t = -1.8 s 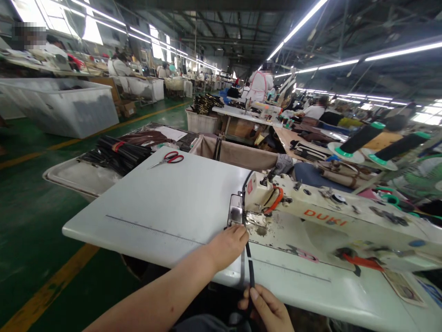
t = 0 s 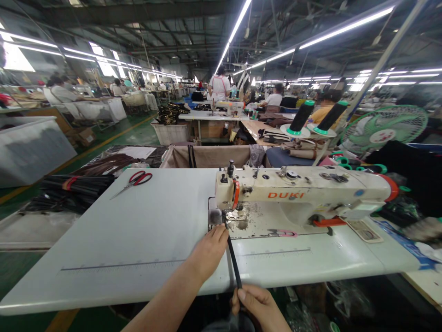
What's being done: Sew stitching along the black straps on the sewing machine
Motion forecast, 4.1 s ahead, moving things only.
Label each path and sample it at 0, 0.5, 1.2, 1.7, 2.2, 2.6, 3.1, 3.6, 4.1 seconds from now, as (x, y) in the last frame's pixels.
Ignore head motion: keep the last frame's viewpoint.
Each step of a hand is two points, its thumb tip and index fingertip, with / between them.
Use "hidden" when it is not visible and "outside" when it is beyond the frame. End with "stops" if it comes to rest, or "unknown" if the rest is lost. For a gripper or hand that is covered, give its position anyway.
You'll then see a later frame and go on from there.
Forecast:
right hand: (237, 287)/(232, 305) (235, 284)/(235, 289) (233, 268)/(229, 280) (236, 289)/(233, 312) (235, 294)/(232, 318) (235, 293)/(234, 320) (236, 294)/(234, 323) (233, 296)/(229, 299) (236, 288)/(231, 303)

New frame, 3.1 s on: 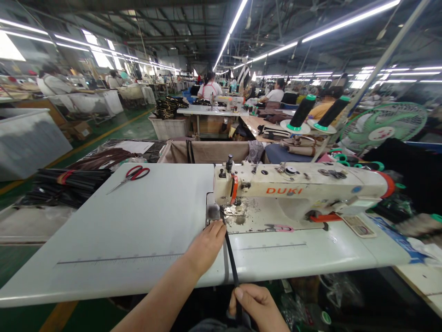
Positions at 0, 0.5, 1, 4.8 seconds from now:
right hand: (233, 286)/(230, 313) (230, 288)/(226, 291) (233, 281)/(227, 294) unknown

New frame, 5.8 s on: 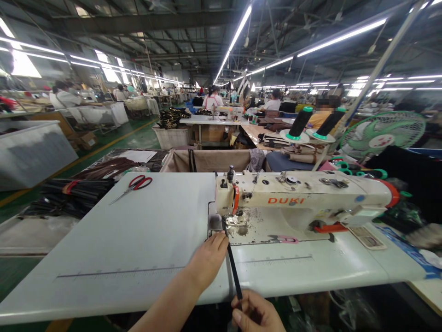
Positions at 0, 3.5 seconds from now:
right hand: (233, 310)/(231, 308) (234, 303)/(229, 325)

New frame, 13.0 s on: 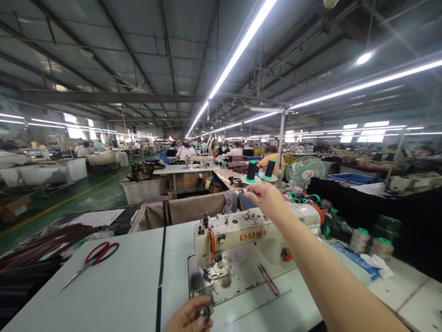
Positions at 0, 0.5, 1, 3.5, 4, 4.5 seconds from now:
bobbin with black thread: hidden (223, 300) outside hidden hidden hidden
empty metal bobbin: (245, 191) hidden hidden (249, 214) hidden hidden
right hand: (245, 194)/(245, 191) (221, 301)/(218, 297) (224, 319)/outside (252, 214)/(246, 212) (265, 215)/(259, 213) (291, 222)/(289, 227)

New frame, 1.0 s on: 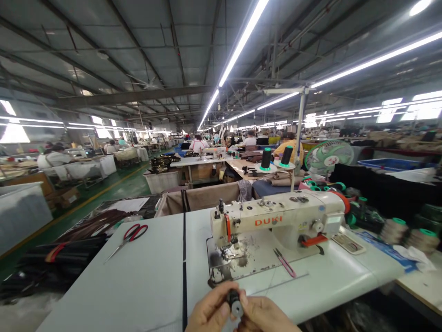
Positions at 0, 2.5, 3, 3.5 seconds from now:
right hand: (242, 289)/(241, 323) (267, 201)/(261, 199) (281, 201)/(275, 199) (311, 209)/(309, 213)

